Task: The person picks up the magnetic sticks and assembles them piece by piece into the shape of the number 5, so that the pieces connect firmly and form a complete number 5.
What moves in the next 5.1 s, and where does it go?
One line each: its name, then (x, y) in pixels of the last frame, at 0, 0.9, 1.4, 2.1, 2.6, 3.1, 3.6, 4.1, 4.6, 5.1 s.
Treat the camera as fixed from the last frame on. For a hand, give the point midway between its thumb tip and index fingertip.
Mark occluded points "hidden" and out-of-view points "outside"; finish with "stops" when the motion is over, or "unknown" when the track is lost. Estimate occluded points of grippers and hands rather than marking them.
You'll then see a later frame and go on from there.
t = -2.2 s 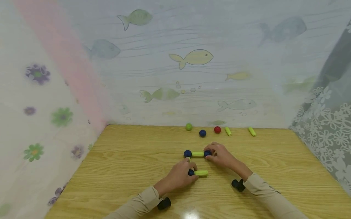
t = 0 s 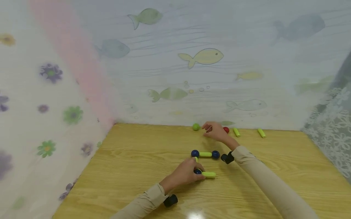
dark blue magnetic ball: hidden (217, 138) (225, 153) (221, 172) (219, 175) (219, 175) (219, 173) (218, 172) (217, 170) (217, 168)
left hand: (203, 174) (203, 175) (203, 175) (203, 174) (201, 173) (197, 161) (197, 160) (197, 159) unknown
right hand: (201, 132) (213, 137) (223, 152) (218, 171) (215, 174) (215, 174) (215, 173) (215, 172) (220, 159) (234, 139)

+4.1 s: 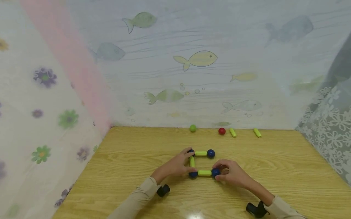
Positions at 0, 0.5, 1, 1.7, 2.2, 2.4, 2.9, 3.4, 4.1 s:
yellow-green magnetic stick: (233, 133) (233, 133) (233, 133) (232, 132) (237, 139) (239, 143) (240, 151) (234, 163) (223, 179)
right hand: (212, 173) (217, 160) (230, 140) (232, 131) (235, 138) (237, 142) (238, 148) (231, 160) (221, 176)

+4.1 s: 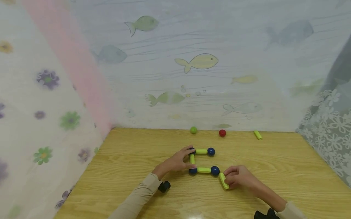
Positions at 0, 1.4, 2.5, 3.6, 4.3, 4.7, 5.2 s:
yellow-green magnetic stick: (224, 181) (217, 183) stops
red magnetic ball: (222, 133) (222, 133) (222, 133) (222, 133) (222, 133) (222, 133) (224, 140)
right hand: (221, 178) (214, 180) (215, 175) (222, 157) (223, 133) (219, 133) (221, 138)

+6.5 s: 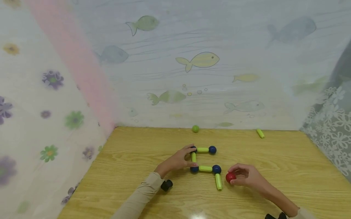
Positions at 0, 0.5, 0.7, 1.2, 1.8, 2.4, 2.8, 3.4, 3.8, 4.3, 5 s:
red magnetic ball: (230, 178) (225, 193) (223, 193) stops
right hand: (228, 175) (220, 192) (218, 191) (216, 190) (213, 192) (214, 191) (213, 191) (213, 189) (213, 189) (217, 165) (245, 138)

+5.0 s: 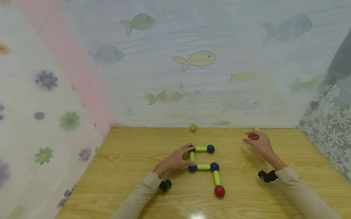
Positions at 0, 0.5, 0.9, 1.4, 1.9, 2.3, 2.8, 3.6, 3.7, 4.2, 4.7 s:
yellow-green magnetic stick: (257, 130) (257, 130) (257, 131) (252, 137) (247, 142) (239, 149) (229, 160) (212, 179) (209, 181) (206, 190) (207, 190)
right hand: (243, 136) (257, 132) (256, 132) (250, 137) (245, 142) (237, 150) (228, 160) (209, 180) (207, 182) (204, 189) (204, 191)

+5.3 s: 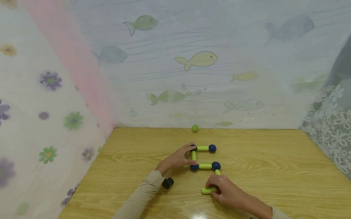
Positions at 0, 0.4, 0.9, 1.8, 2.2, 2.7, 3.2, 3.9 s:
green magnetic ball: (195, 128) (195, 128) (195, 128) (195, 128) (196, 127) (198, 132) (202, 145) (199, 177)
right hand: (206, 191) (205, 191) (204, 178) (193, 129) (193, 130) (195, 134) (199, 144) (194, 176)

